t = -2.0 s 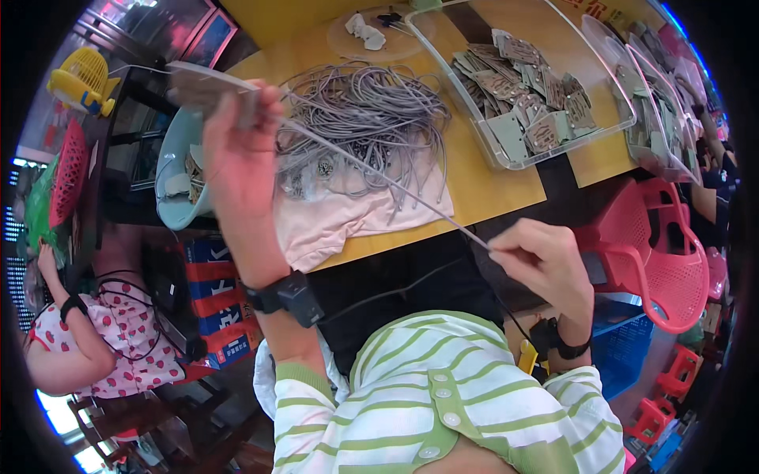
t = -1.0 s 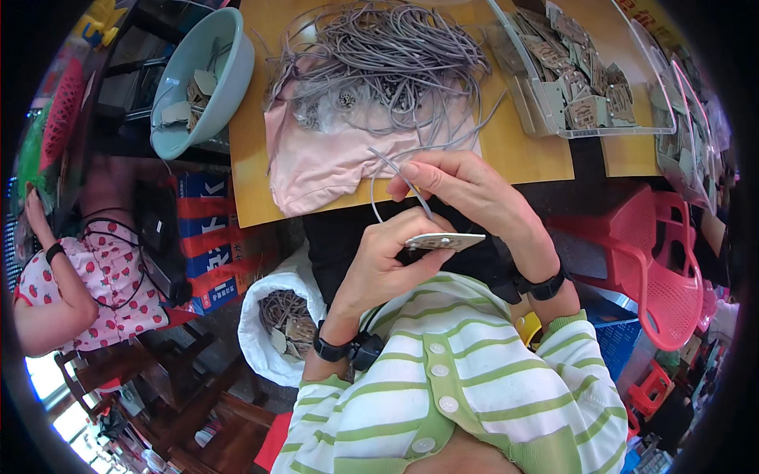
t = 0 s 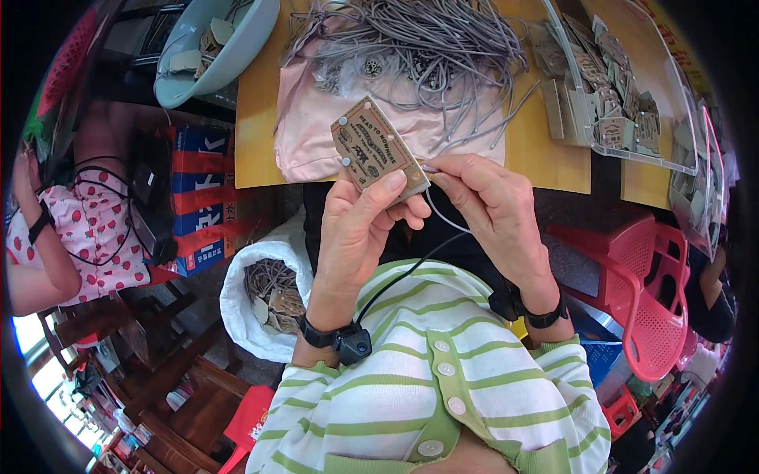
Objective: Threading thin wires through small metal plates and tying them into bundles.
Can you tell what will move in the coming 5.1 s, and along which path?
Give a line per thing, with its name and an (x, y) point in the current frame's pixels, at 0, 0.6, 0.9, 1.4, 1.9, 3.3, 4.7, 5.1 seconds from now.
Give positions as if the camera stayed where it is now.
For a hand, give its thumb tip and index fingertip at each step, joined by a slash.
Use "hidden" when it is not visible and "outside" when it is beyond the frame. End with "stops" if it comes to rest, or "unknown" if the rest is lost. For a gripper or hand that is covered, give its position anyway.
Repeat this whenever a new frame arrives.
brown printed tag with grey backing plate: (378, 149) (375, 153) (375, 157) (382, 159) (388, 158) (401, 155) (400, 163) (399, 161)
thin grey cord: (441, 216) (438, 214) (438, 214) (442, 215) (443, 219) (458, 221) stops
left hand: (391, 174)/(400, 162) (386, 178)/(398, 170) (388, 181)/(401, 175) (394, 181)/(409, 181) (399, 179)/(418, 184) (418, 178)/(429, 173) (403, 174)/(420, 176) (408, 179)/(423, 179)
right hand: (442, 181)/(438, 164) (435, 192)/(427, 169) (434, 192)/(426, 174) (438, 188)/(437, 177) (439, 186)/(438, 177) (451, 183)/(451, 174) (447, 189)/(445, 179) (446, 186)/(439, 178)

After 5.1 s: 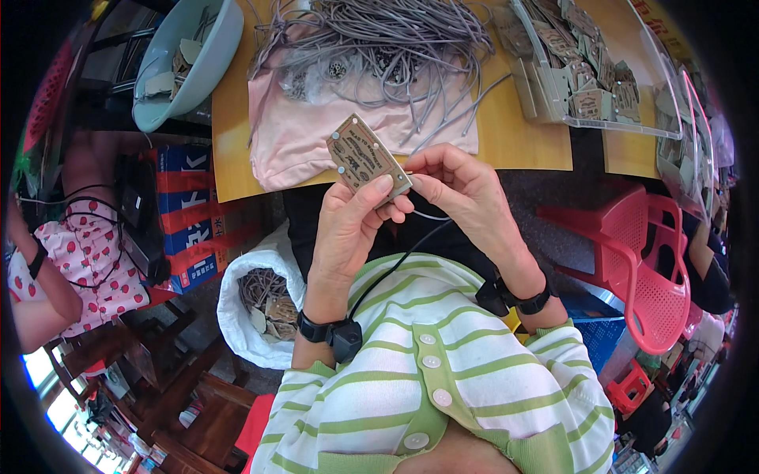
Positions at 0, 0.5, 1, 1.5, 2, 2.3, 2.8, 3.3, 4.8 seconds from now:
brown printed tag with grey backing plate: (368, 159) (370, 161) (370, 163) (371, 157) (372, 160) (369, 162) (362, 161) (358, 153) (351, 168)
thin grey cord: (431, 217) (425, 220) (420, 204) (429, 211) (429, 210) (422, 208) (414, 205) (398, 183) (431, 139)
right hand: (417, 178)/(410, 171) (417, 184)/(409, 182) (418, 188)/(417, 177) (422, 185)/(416, 177) (425, 181)/(418, 162) (423, 188)/(420, 172) (420, 187)/(418, 169) (408, 177)/(412, 168) (489, 122)/(485, 115)

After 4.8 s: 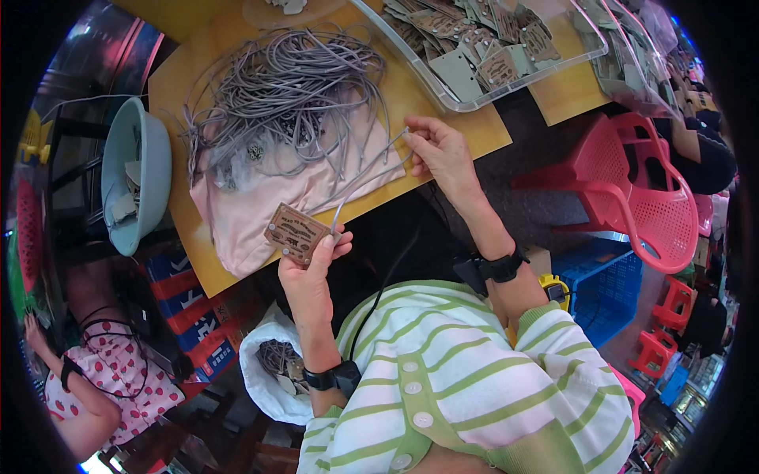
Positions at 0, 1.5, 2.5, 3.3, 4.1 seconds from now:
brown printed tag with grey backing plate: (298, 235) (293, 226) (305, 199) (293, 208) (283, 208)
thin grey cord: (359, 178) (352, 240) (341, 229) (357, 243) (344, 252)
left hand: (327, 236)/(326, 225) (317, 246)/(264, 212) (312, 223)/(306, 214) (300, 228)/(285, 215) (275, 228)/(274, 218)
right hand: (409, 135)/(405, 129) (318, 200)/(318, 198) (305, 195)/(320, 200) (291, 205)/(304, 213) (293, 208)/(293, 206)

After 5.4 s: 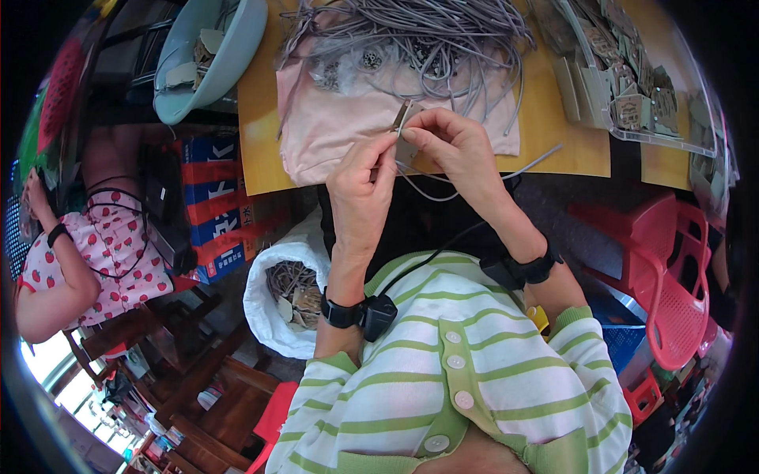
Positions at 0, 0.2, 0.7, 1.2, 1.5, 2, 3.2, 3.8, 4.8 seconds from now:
brown printed tag with grey backing plate: (403, 133) (407, 133) (424, 128) (419, 141) (429, 134) (430, 135) (427, 149) (441, 136) (466, 180)
thin grey cord: (436, 198) (436, 194) (444, 191) (449, 195) (445, 194) (471, 111) (464, 194) (473, 104) (468, 118)
left hand: (391, 151)/(391, 134) (396, 152)/(396, 136) (411, 156)/(417, 135) (419, 159)/(415, 132) (412, 161)/(422, 135) (395, 151)/(413, 128) (402, 167)/(407, 141) (429, 176)/(433, 146) (458, 184)/(459, 146)
right hand: (412, 138)/(408, 133) (418, 139)/(414, 135) (430, 136)/(433, 121) (435, 125)/(431, 126) (445, 119)/(441, 117) outside (469, 131)/(462, 121) (452, 137)/(450, 150) (488, 169)/(477, 181)

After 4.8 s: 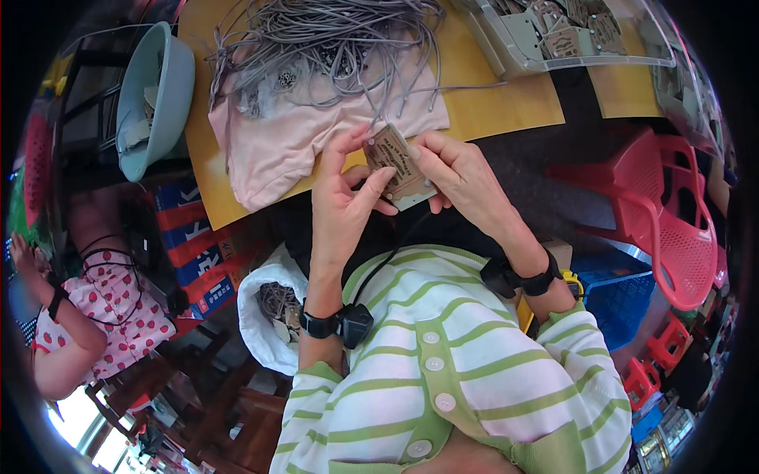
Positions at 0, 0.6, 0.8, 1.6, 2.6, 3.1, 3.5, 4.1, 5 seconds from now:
brown printed tag with grey backing plate: (398, 167) (392, 182) (394, 190) (383, 209) (344, 225) (336, 219) (333, 216) (332, 219) (337, 244)
thin grey cord: (384, 107) (363, 123) (374, 133) (375, 187) (455, 179) (318, 184) (321, 179) (323, 179) (342, 241)
left hand: (391, 173)/(384, 136) (374, 190)/(357, 151) (381, 198)/(373, 163) (379, 221)/(369, 197) (343, 229)/(332, 201) (339, 218)/(324, 193) (341, 214)/(325, 191) (340, 214)/(329, 195) (338, 243)/(320, 234)
right hand: (416, 150)/(413, 166) (411, 154)/(403, 176) (410, 161)/(402, 187) (411, 180)/(412, 209) (650, 93)/(631, 64) (366, 197)/(363, 187) (359, 203)/(364, 196) (360, 208)/(366, 200) (346, 231)/(333, 223)

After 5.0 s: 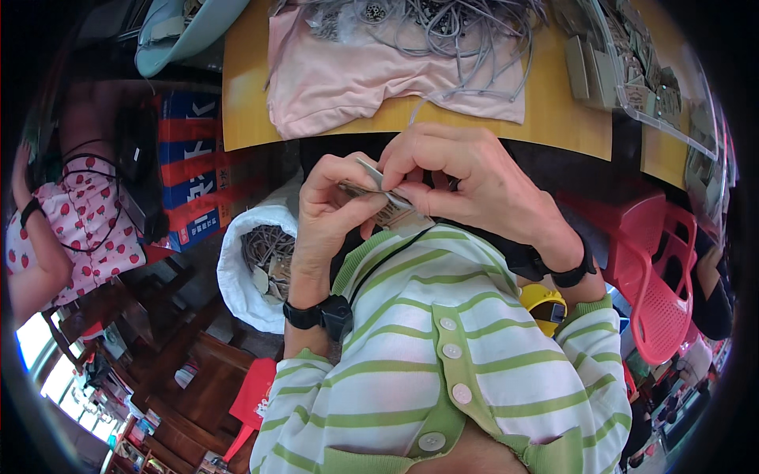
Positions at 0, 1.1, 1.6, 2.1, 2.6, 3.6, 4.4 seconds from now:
brown printed tag with grey backing plate: (385, 199) (405, 223) (409, 244) (400, 261) (398, 261) (384, 204) (384, 213)
thin grey cord: (397, 198) (434, 177) (430, 214) (420, 216) (415, 213) (394, 181) (399, 190)
left hand: (385, 199)/(371, 183) (412, 230)/(409, 193) (411, 279)/(420, 215) (395, 307)/(414, 232) (401, 303)/(416, 245) (388, 208)/(388, 167) (386, 190)/(384, 178)
right hand: (410, 188)/(401, 175) (449, 136)/(450, 129) (456, 24)/(428, 25) (390, 53)/(364, 50) outside (442, 135)/(436, 125) (413, 143)/(413, 141)

